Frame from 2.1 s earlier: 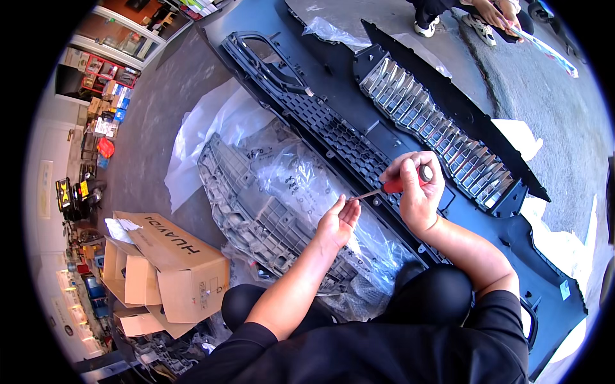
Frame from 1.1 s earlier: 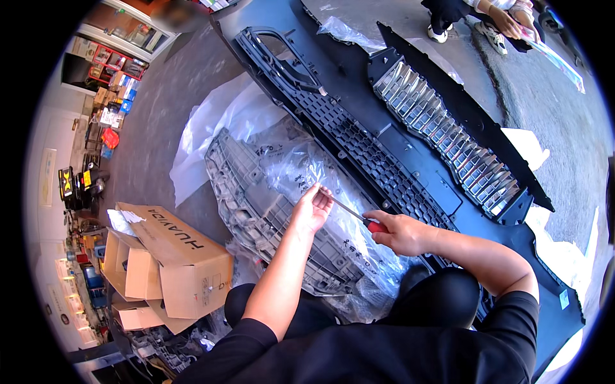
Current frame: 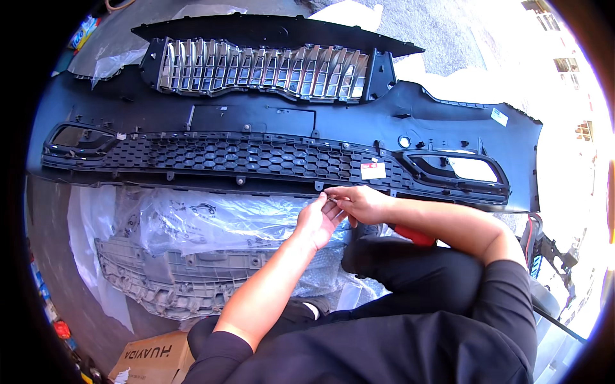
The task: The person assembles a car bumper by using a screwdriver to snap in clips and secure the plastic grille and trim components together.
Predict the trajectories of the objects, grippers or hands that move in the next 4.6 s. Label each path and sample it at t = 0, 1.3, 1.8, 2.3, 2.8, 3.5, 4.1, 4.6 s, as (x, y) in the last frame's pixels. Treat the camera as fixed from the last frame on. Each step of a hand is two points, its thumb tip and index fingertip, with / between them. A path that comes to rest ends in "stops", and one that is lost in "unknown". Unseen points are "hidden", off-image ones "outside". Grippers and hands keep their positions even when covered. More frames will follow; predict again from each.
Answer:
red-handled screwdriver: (394, 227) (461, 295) (463, 215) (455, 208) (414, 266) (391, 277) hidden hidden
black honeycomb lower grille: (259, 156) (302, 151) (311, 148) (306, 149) (302, 151) (291, 147) (296, 155) (301, 147)
left hand: (321, 194)/(334, 193) (344, 155)/(337, 143) (352, 168)/(352, 146) (348, 166)/(347, 147) (344, 163)/(343, 145) (342, 161)/(341, 143) (347, 166)/(341, 145) (350, 166)/(344, 147)
right hand: (341, 201)/(328, 191) (426, 269)/(420, 261) (443, 181)/(437, 164) (431, 176)/(423, 161) (425, 235)/(423, 233) (417, 261)/(420, 259) (388, 142)/(390, 131) (361, 152)/(366, 150)

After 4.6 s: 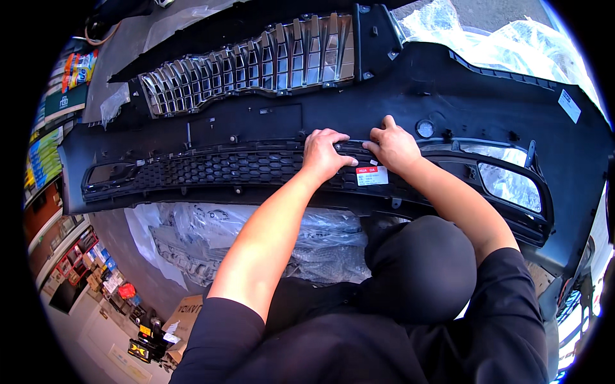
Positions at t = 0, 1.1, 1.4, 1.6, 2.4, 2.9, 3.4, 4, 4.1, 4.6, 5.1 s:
black car bumper with chrome grille: (315, 115) (315, 115) (315, 115) (315, 115) (315, 115) (315, 115) (315, 115) (322, 110) (324, 111) stops
right hand: (366, 147)/(375, 140) (390, 151)/(399, 133) (385, 146)/(394, 139) (381, 149)/(395, 138) (457, 181)/(481, 172) (460, 173)/(482, 160) (438, 133)/(443, 129) (598, 192)/(598, 180) (601, 204)/(599, 186) unknown

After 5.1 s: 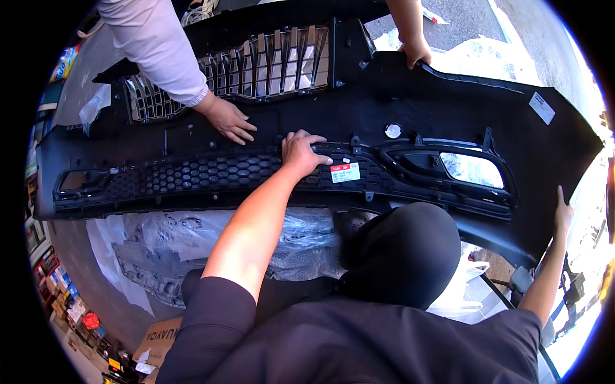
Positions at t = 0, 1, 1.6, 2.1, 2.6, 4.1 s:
left hand: (328, 162)/(323, 142) (328, 155)/(321, 135) (291, 203)/(303, 201) (300, 186)/(308, 173) (298, 188)/(305, 175) (305, 185)/(307, 179)
right hand: (557, 190)/(566, 202) (337, 156)/(342, 132) (338, 148)/(341, 135) (338, 145)/(341, 131) (350, 187)/(326, 150) (336, 190)/(323, 153)

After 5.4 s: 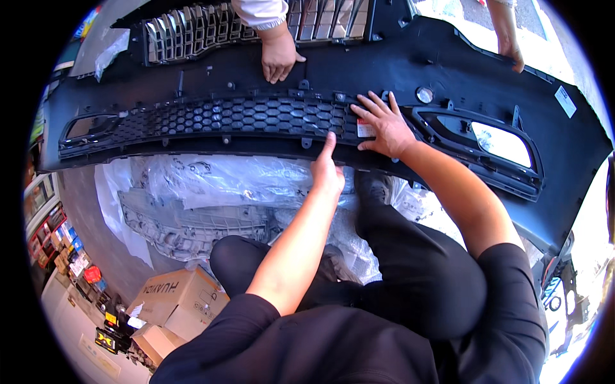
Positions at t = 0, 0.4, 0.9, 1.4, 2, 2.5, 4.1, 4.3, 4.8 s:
black honeycomb lower grille: (263, 117) (268, 115) (274, 113) (272, 112) (276, 113) (275, 111) (275, 110) (272, 115) (256, 118)
left hand: (333, 135)/(333, 136) (300, 141)/(302, 139) (322, 152)/(299, 161) (371, 102)/(361, 107) (391, 124)/(372, 119) (392, 121)/(376, 99) (393, 122)/(377, 96) (397, 117)/(377, 87) (237, 219)/(230, 220)

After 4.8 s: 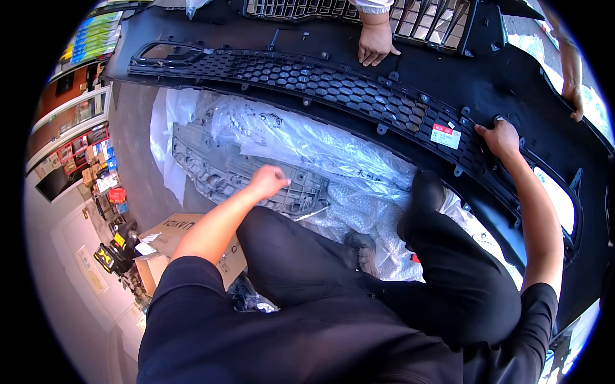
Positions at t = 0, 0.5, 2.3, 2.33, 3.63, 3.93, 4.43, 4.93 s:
red-handled screwdriver: (415, 258) (415, 258) hidden hidden (518, 368) (527, 211) (452, 182) (433, 177)
small screw: hidden hidden hidden hidden hidden (589, 198) (501, 129) (476, 123)
left hand: (289, 181)/(282, 180) (294, 236)/(288, 231) (407, 166)/(403, 161) (410, 164)/(406, 160) (499, 241)/(507, 221) (508, 226)/(508, 209) (450, 194)/(447, 199) (432, 186)/(432, 195)
right hand: (478, 124)/(496, 124) (479, 127)/(498, 130) (467, 247)/(466, 252) (467, 249)/(467, 253) (531, 320)/(533, 323) (595, 206)/(592, 201) (508, 131)/(499, 121) (481, 122)/(470, 118)

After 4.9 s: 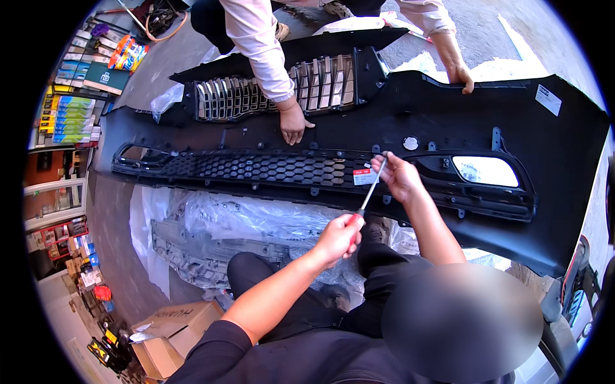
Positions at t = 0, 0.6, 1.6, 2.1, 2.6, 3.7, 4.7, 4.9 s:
red-handled screwdriver: (361, 212) (352, 193) (410, 163) (394, 154) (402, 147) (396, 146) stops
small screw: (386, 156) (372, 154) hidden hidden hidden hidden hidden hidden
left hand: (359, 219)/(365, 226) (355, 187)/(361, 203) (404, 144)/(415, 155) (391, 143)/(408, 145) (392, 141)/(404, 143) (384, 178)/(375, 152) (385, 154)/(378, 156) (385, 154)/(379, 157)
right hand: (389, 152)/(381, 154) (375, 155)/(366, 155) (429, 142)/(431, 133) (409, 167)/(395, 148) (415, 154)/(405, 140) (402, 148)/(402, 139) (399, 151)/(405, 148) (399, 148)/(406, 142)

